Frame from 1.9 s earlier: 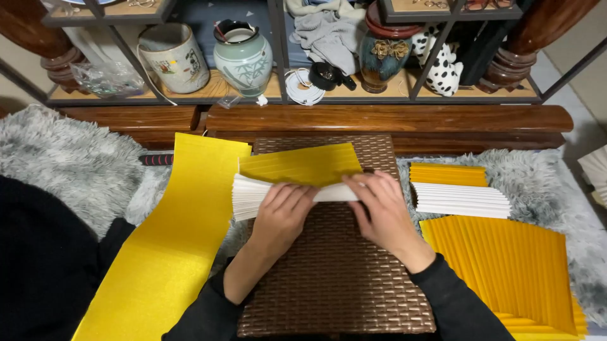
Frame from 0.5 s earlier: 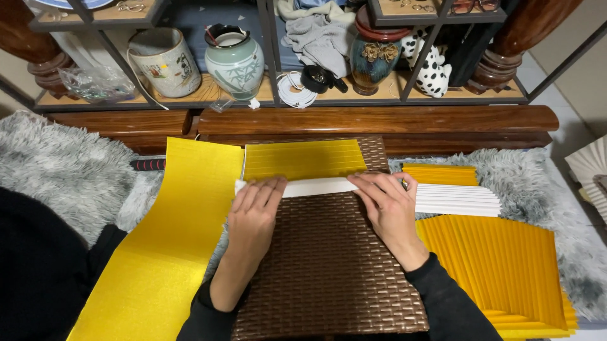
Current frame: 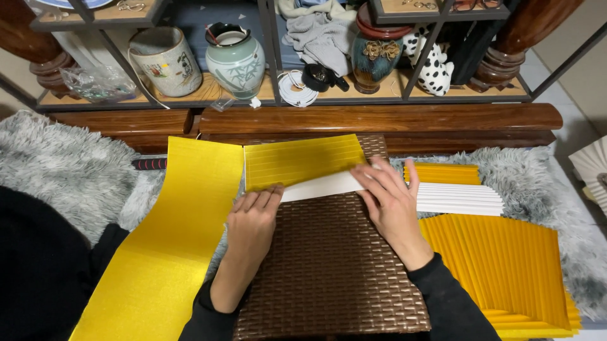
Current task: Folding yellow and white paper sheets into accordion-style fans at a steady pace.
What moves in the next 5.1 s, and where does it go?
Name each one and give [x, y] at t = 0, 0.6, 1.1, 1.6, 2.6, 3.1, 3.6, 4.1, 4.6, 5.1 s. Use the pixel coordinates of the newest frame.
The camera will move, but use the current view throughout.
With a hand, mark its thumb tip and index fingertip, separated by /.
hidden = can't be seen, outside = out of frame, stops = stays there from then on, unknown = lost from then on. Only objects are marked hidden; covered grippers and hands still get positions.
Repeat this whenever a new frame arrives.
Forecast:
yellow and white pleated paper sheet: [305, 170] [341, 131] [309, 171] [322, 180] [315, 177] [313, 175] [318, 176] [313, 181] stops
left hand: [272, 196]/[279, 190] [320, 200]/[320, 187] [333, 226]/[338, 222] [316, 216]/[304, 202] [319, 217]/[311, 206] [318, 212]/[302, 202] [321, 205]/[313, 190] [318, 204]/[311, 197] [318, 203]/[316, 194] [318, 197]/[318, 191]
right hand: [357, 189]/[351, 174] [330, 186]/[342, 175] [351, 180]/[347, 178] [333, 215]/[326, 204] [325, 216]/[327, 208] [322, 209]/[334, 201] [324, 197]/[332, 194] [334, 206]/[331, 197] [322, 200]/[319, 187] [342, 187]/[339, 175]

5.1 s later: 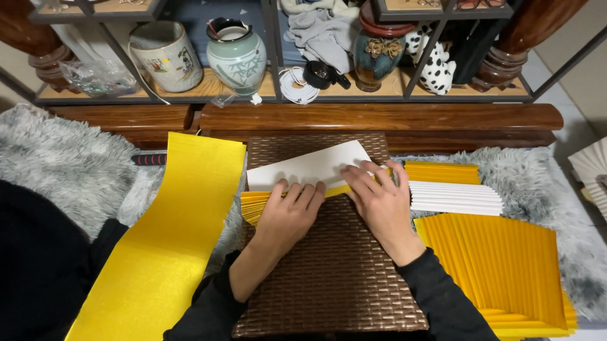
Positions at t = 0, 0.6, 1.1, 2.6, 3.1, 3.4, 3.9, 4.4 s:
yellow and white pleated paper sheet: [315, 175] [307, 173] [303, 172] [337, 166] [355, 163] [356, 114] [290, 115] [301, 180]
left hand: [320, 194]/[320, 188] [314, 188]/[315, 183] [311, 188]/[313, 183] [302, 189]/[305, 181] [296, 187]/[300, 178] [300, 188]/[292, 175] [323, 205]/[316, 189] [321, 213]/[304, 193]
right hand: [345, 185]/[342, 173] [356, 183]/[351, 169] [369, 180]/[358, 168] [328, 191]/[321, 175] [344, 180]/[335, 168] [332, 197]/[346, 197] [311, 181]/[325, 175] [340, 203]/[341, 197]

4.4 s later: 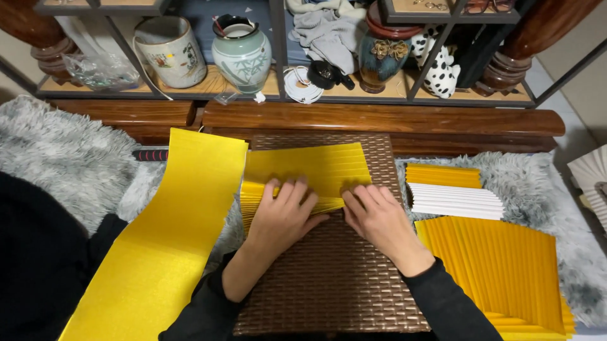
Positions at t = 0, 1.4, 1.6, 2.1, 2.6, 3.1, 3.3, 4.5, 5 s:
yellow and white pleated paper sheet: [307, 180] [325, 178] [324, 175] [320, 166] [315, 174] [315, 172] [315, 171] [289, 168] [288, 167]
left hand: [327, 214]/[310, 193] [325, 217]/[308, 198] [322, 213]/[303, 199] [324, 199]/[321, 180] [323, 201]/[321, 182] [324, 195]/[315, 176] [326, 191]/[316, 175] [322, 182]/[316, 170] [323, 182]/[316, 173]
right hand: [346, 205]/[346, 199] [348, 212]/[353, 201] [345, 206]/[349, 199] [338, 183]/[344, 192] [330, 195]/[337, 183] [332, 193]/[337, 183] [331, 191]/[332, 178] [342, 188]/[339, 166] [346, 184]/[341, 173]

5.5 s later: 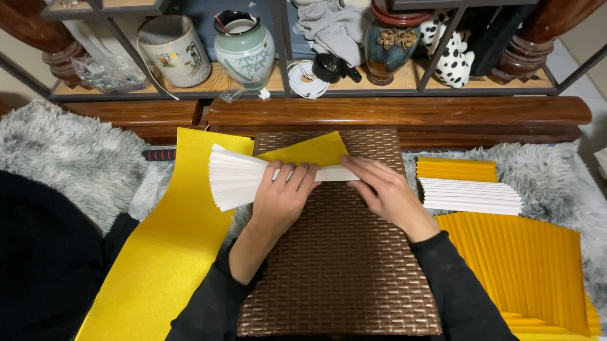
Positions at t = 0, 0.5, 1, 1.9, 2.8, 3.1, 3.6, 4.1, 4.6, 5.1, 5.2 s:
yellow and white pleated paper sheet: [285, 165] [288, 169] [292, 169] [298, 172] [312, 170] [317, 167] [326, 167] [338, 170] [339, 169] [344, 168] [345, 168]
left hand: [320, 178]/[315, 168] [327, 184]/[319, 179] [332, 188]/[329, 176] [336, 188]/[332, 176] [334, 186]/[329, 173] [331, 185]/[328, 162] [331, 182]/[326, 179] [334, 187]/[332, 172] [336, 186]/[333, 176] [330, 186]/[326, 177] [330, 186]/[326, 178]
right hand: [347, 181]/[338, 164] [343, 188]/[340, 168] [342, 189]/[336, 172] [344, 189]/[338, 179] [344, 185]/[339, 175] [348, 180]/[344, 169] [338, 183]/[331, 166] [349, 182]/[345, 171] [346, 183]/[346, 175] stops

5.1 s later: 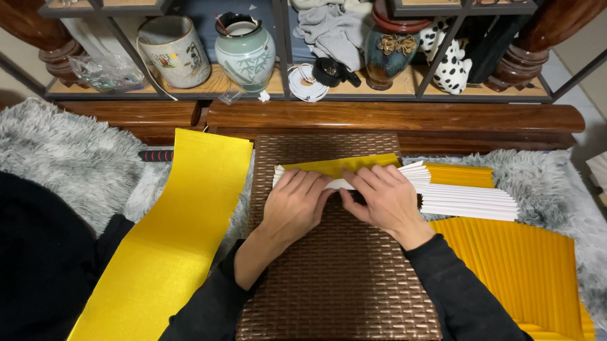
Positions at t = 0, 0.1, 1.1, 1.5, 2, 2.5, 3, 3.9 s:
yellow and white pleated paper sheet: [346, 171] [346, 171] [351, 173] [354, 174] [363, 169] [364, 168] [372, 168] [366, 166]
left hand: [331, 189]/[327, 180] [331, 189]/[327, 181] [332, 193]/[327, 182] [325, 189]/[326, 178] [323, 190]/[328, 170] [325, 190]/[332, 177] [318, 188]/[326, 173] [323, 196]/[324, 180]

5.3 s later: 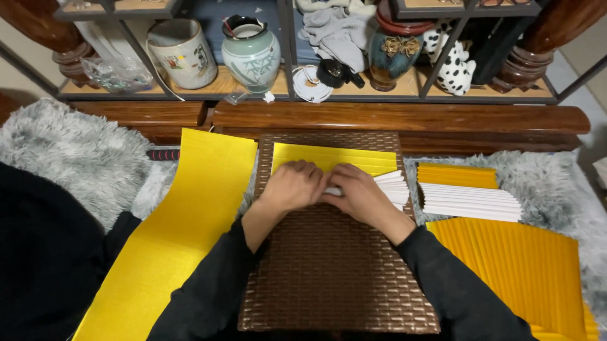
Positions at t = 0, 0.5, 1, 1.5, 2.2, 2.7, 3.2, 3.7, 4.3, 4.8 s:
yellow and white pleated paper sheet: [340, 170] [335, 173] [340, 176] [341, 176] [338, 176] [342, 94] [323, 158] [338, 182] [335, 178] [330, 170]
left hand: [323, 178]/[315, 179] [320, 171]/[309, 180] [340, 185]/[322, 182] [352, 196]/[333, 184] [332, 211]/[325, 184] [344, 138]/[337, 141] [336, 177]/[340, 187] [332, 219]/[324, 194] [336, 203]/[323, 188] [332, 182]/[320, 178]
right hand: [319, 198]/[331, 190] [350, 202]/[354, 194] [382, 204]/[377, 193] [387, 203]/[379, 194] [386, 202]/[377, 192] [398, 170]/[402, 157] [354, 193]/[345, 187] [364, 212]/[358, 202] [357, 203]/[355, 196] [355, 187]/[353, 179]

